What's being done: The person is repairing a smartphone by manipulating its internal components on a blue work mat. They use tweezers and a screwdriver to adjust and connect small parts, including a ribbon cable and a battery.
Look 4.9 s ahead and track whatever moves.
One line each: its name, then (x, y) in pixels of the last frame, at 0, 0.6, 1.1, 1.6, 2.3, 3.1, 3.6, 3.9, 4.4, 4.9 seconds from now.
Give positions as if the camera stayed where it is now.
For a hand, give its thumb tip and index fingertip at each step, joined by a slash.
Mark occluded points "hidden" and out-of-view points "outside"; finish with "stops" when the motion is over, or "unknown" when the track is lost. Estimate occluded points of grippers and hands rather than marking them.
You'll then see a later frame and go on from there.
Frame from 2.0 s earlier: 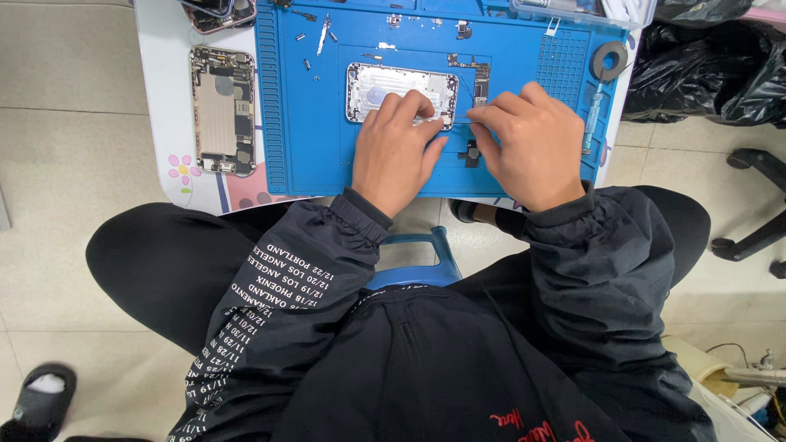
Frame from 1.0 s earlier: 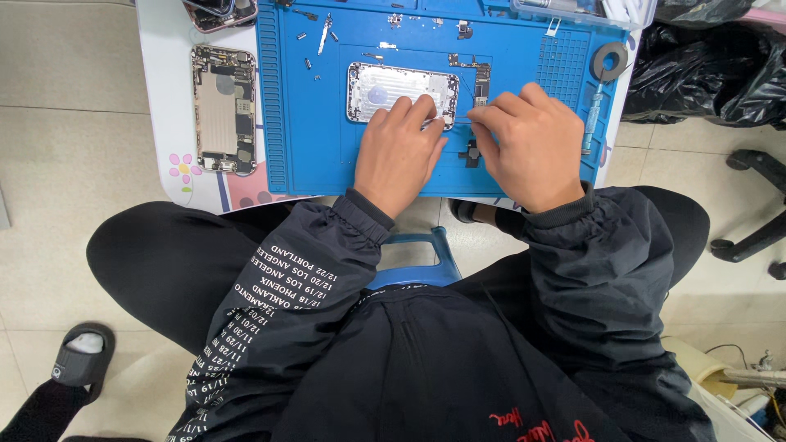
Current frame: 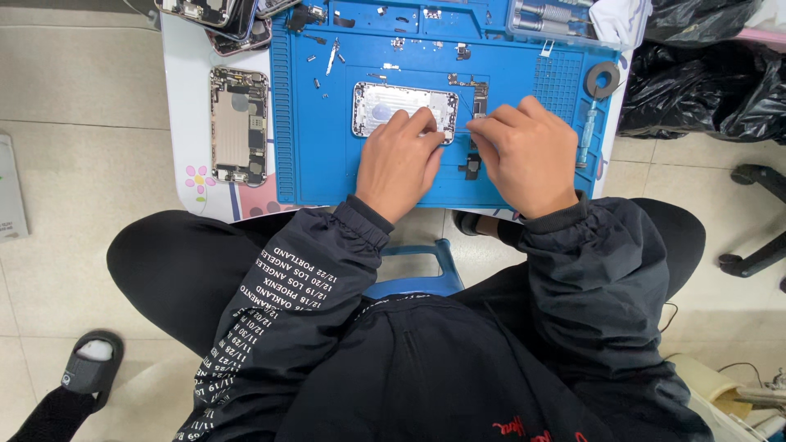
metal tweezers: (464, 133) (460, 133) (458, 135) (457, 136) (461, 133) hidden hidden hidden (508, 127) (530, 109)
left hand: (439, 147)/(441, 141) (436, 153)/(441, 141) (435, 154)/(440, 143) (436, 152)/(439, 142) (435, 154)/(441, 142) (423, 156)/(438, 139) (423, 160)/(439, 139) (419, 157)/(440, 139) (416, 156)/(440, 139) (422, 162)/(441, 137)
right hand: (477, 131)/(474, 127) (475, 135)/(472, 130) (473, 137)/(468, 132) (473, 141)/(465, 135) (474, 148)/(457, 142) (479, 145)/(462, 142) (481, 144)/(463, 142) (480, 143)/(463, 141) (514, 128)/(504, 124) (522, 105)/(518, 107)

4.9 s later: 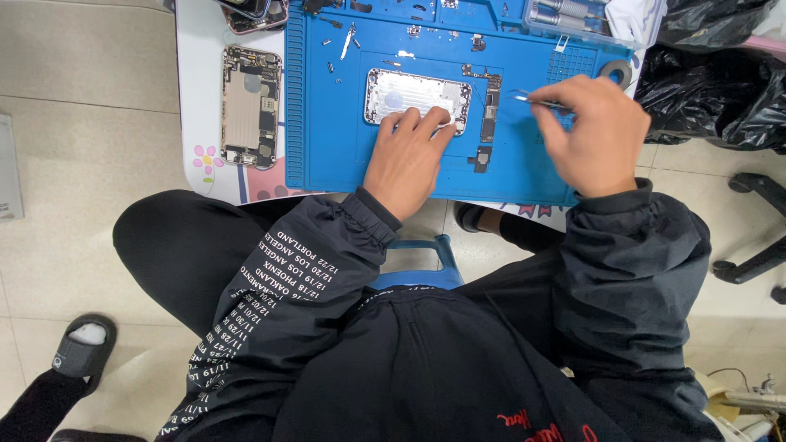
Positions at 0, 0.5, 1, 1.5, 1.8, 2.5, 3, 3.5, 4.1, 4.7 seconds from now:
metal tweezers: (543, 103) (546, 102) (546, 114) (558, 128) stops
light blue precision screwdriver: (598, 130) (598, 130) (598, 130) (598, 130) (598, 128) (655, 100) (609, 105) (593, 101) (589, 99) (541, 84)
left hand: (432, 153)/(452, 128) (427, 141)/(451, 126) (428, 139)/(452, 127) (406, 121)/(445, 104) (340, 115)/(382, 93) (357, 160)/(350, 155) (326, 152)/(344, 165) (334, 161)/(345, 160) (370, 116)/(371, 124) (416, 89)/(426, 113)
right hand: (536, 98)/(532, 100) (544, 111)/(552, 107) (542, 116)/(549, 110) (606, 113)/(617, 119) (595, 117)/(615, 117) (658, 101)/(665, 90) (590, 88)/(587, 95) (564, 90)/(571, 96) (578, 82)/(559, 93) (544, 69)/(513, 84)

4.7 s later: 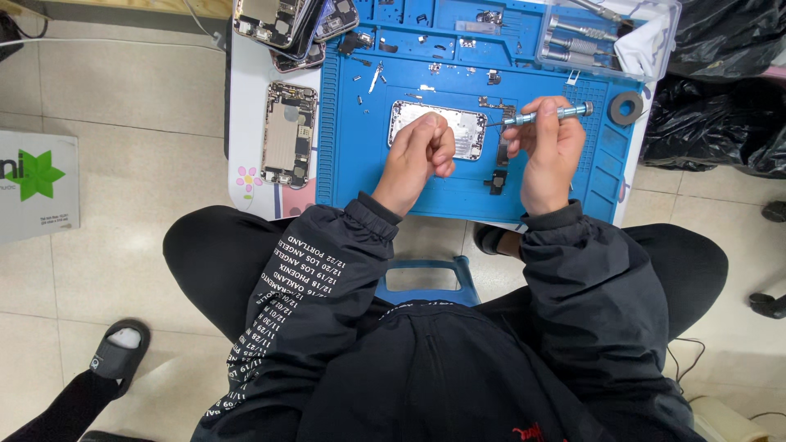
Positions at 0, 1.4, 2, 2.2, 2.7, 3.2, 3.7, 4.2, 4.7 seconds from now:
light blue precision screwdriver: (547, 115) (561, 140) (565, 141) (556, 145) (541, 147) (535, 146) (534, 145) (534, 134) (509, 137)
left hand: (434, 119)/(442, 139) (468, 144)/(474, 155) (467, 140)/(480, 162) (454, 132)/(469, 162) (457, 136)/(468, 169) (461, 140)/(468, 174) (447, 130)/(470, 171) (465, 166)/(463, 154) (466, 179)/(467, 159)
right hand: (551, 101)/(523, 114) (545, 133)/(538, 136) (559, 133)/(540, 139) (548, 137)/(532, 143) (527, 137)/(511, 143) (519, 138)/(507, 144) (518, 137)/(506, 145) (510, 128)/(509, 135) (488, 132)/(490, 137)

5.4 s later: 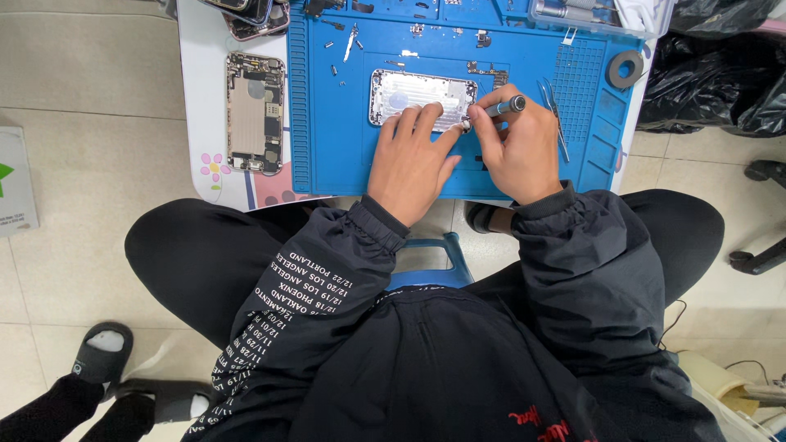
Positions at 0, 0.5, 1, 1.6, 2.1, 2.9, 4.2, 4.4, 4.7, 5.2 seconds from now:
light blue precision screwdriver: (497, 109) (492, 110) (488, 104) (472, 103) (470, 107) (475, 105) (471, 111) (470, 108) stops
right hand: (475, 109)/(478, 114) (469, 112)/(473, 113) (461, 110)/(487, 69) (468, 104)/(479, 97) (469, 103)/(469, 97) (479, 105)/(472, 93) (469, 113)/(467, 93) (466, 115)/(471, 98) (470, 110)/(478, 99) (473, 106)/(477, 101)

